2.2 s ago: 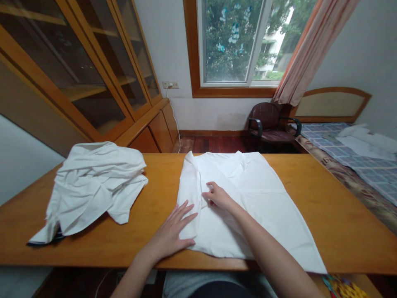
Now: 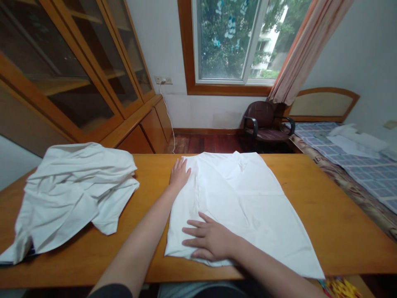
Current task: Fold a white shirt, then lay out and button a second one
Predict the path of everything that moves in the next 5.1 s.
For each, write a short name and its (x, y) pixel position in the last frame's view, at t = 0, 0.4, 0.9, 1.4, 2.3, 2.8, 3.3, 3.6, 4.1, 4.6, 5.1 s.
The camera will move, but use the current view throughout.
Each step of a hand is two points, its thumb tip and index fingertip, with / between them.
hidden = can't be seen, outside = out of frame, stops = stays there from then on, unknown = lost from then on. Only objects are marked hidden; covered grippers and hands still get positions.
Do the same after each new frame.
white shirt: (238, 207) (237, 208) (212, 209) (209, 210) (221, 208) (221, 208) (221, 209) (222, 209) (222, 209) (222, 211) (221, 215)
left hand: (190, 169)/(188, 160) (181, 191)/(173, 177) (164, 190)/(159, 177) (171, 184)/(178, 169) (187, 187)/(182, 175) (202, 182)/(207, 175) (212, 170)/(212, 162) (211, 164)/(211, 156) (207, 162)/(207, 153) (187, 184)/(178, 172) (184, 189)/(177, 175)
right hand: (194, 257)/(184, 245) (237, 206)/(229, 202) (244, 204)/(239, 197) (235, 205)/(228, 197) (218, 211)/(215, 198) (213, 238)/(207, 213) unknown

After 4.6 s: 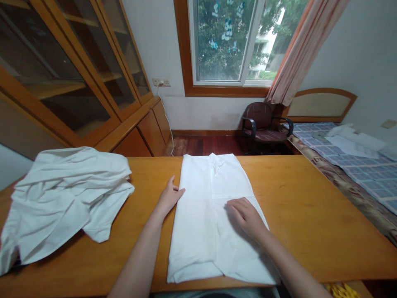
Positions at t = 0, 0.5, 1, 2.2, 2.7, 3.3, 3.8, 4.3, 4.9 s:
white shirt: (218, 215) (217, 220) (198, 215) (216, 212) (211, 207) (211, 212) (210, 220) (211, 216) (210, 206)
left hand: (183, 188)/(174, 176) (179, 193)/(172, 178) (175, 178)/(179, 163) (196, 199)/(192, 184) (187, 189)/(190, 186) (178, 194)/(175, 189) (160, 204)/(155, 205) (156, 195)/(153, 198) (154, 189)/(152, 193)
right hand: (233, 209)/(226, 206) (237, 215)/(230, 211) (229, 224)/(221, 215) (228, 201)/(225, 189) (229, 194)/(223, 187) (235, 195)/(230, 187) (260, 200)/(260, 197) (263, 192)/(263, 189) (263, 180)/(262, 175)

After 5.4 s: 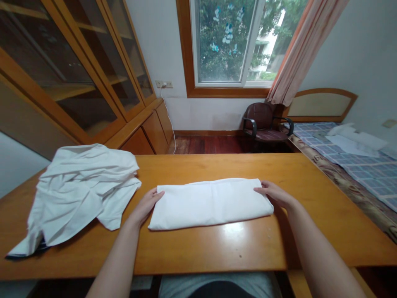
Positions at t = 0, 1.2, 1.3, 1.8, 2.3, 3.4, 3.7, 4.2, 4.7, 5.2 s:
left hand: (166, 193)/(166, 191) (206, 198)/(206, 186) (202, 197)/(201, 184) (170, 190)/(168, 180) (207, 194)/(205, 182) (203, 193)/(203, 182) (197, 193)/(196, 182) (173, 192)/(173, 183) (165, 202)/(157, 190) (162, 199)/(157, 188)
right hand: (254, 189)/(253, 186) (218, 195)/(218, 183) (225, 192)/(225, 181) (255, 184)/(255, 175) (213, 193)/(211, 182) (215, 193)/(214, 181) (223, 191)/(225, 180) (243, 190)/(244, 180) (243, 191)/(244, 182) (252, 191)/(258, 184)

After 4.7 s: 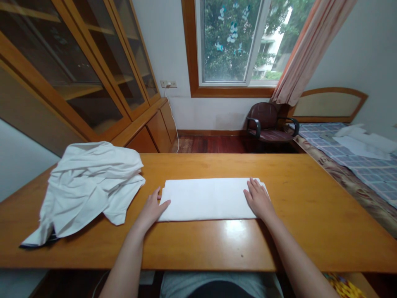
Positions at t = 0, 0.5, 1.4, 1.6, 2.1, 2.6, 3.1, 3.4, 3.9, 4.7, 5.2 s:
left hand: (168, 199)/(160, 188) (165, 197)/(160, 186) (177, 204)/(178, 201) (180, 204)/(179, 193) (196, 186)/(200, 180) (190, 217)/(199, 211) (194, 220)/(205, 215) (193, 211)/(203, 209) (197, 230)/(209, 222) (202, 218)/(207, 213) (195, 223)/(206, 218)
right hand: (246, 191)/(247, 182) (255, 191)/(261, 184) (247, 190)/(247, 182) (246, 191)/(247, 185) (232, 220)/(227, 207) (237, 221)/(229, 216) (240, 224)/(228, 214) (231, 236)/(224, 211) (230, 225)/(221, 215) (228, 220)/(222, 211) (227, 225)/(220, 219)

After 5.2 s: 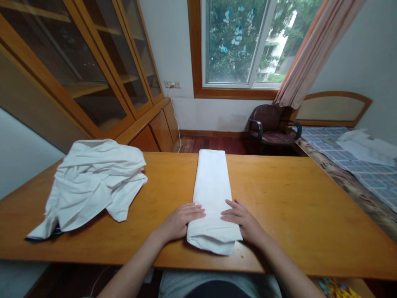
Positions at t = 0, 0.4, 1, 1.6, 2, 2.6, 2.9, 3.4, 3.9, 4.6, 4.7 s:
white shirt: (213, 201) (212, 192) (211, 189) (211, 190) (210, 190) (209, 190) (209, 190) (209, 190) (210, 190) (215, 194) (215, 195)
left hand: (196, 222)/(207, 218) (198, 211)/(202, 213) (198, 193)/(201, 194) (198, 196)/(194, 184) (194, 199)/(198, 186) (208, 205)/(211, 192) (197, 200)/(201, 189) (186, 212)/(199, 200) (186, 218)/(200, 202) (198, 207)/(199, 201) (199, 203)/(198, 199)
right hand: (227, 226)/(221, 219) (224, 218)/(221, 208) (223, 195)/(220, 193) (224, 192)/(227, 179) (223, 192)/(227, 181) (220, 208)/(214, 196) (225, 211)/(220, 195) (233, 231)/(225, 207) (234, 219)/(225, 212) (236, 217)/(229, 196) (231, 220)/(224, 200)

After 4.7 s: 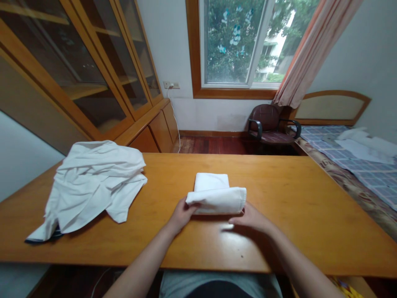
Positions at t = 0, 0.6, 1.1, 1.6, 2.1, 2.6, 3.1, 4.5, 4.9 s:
white shirt: (215, 195) (211, 196) (213, 196) (214, 196) (214, 197) (212, 197) (212, 197) (215, 209) (213, 200)
left hand: (198, 203)/(198, 199) (196, 193)/(196, 186) (201, 195)/(193, 183) (208, 194)/(211, 182) (208, 191)/(208, 180) (196, 186)/(195, 177) (194, 195)/(190, 183) (190, 187)/(189, 183) (201, 188)/(202, 185)
right hand: (230, 220)/(224, 201) (224, 200)/(219, 196) (225, 195)/(227, 190) (222, 191)/(219, 182) (219, 193)/(220, 181) (225, 194)/(226, 182) (231, 203)/(229, 192) (218, 193)/(220, 195) (224, 187)/(222, 190)

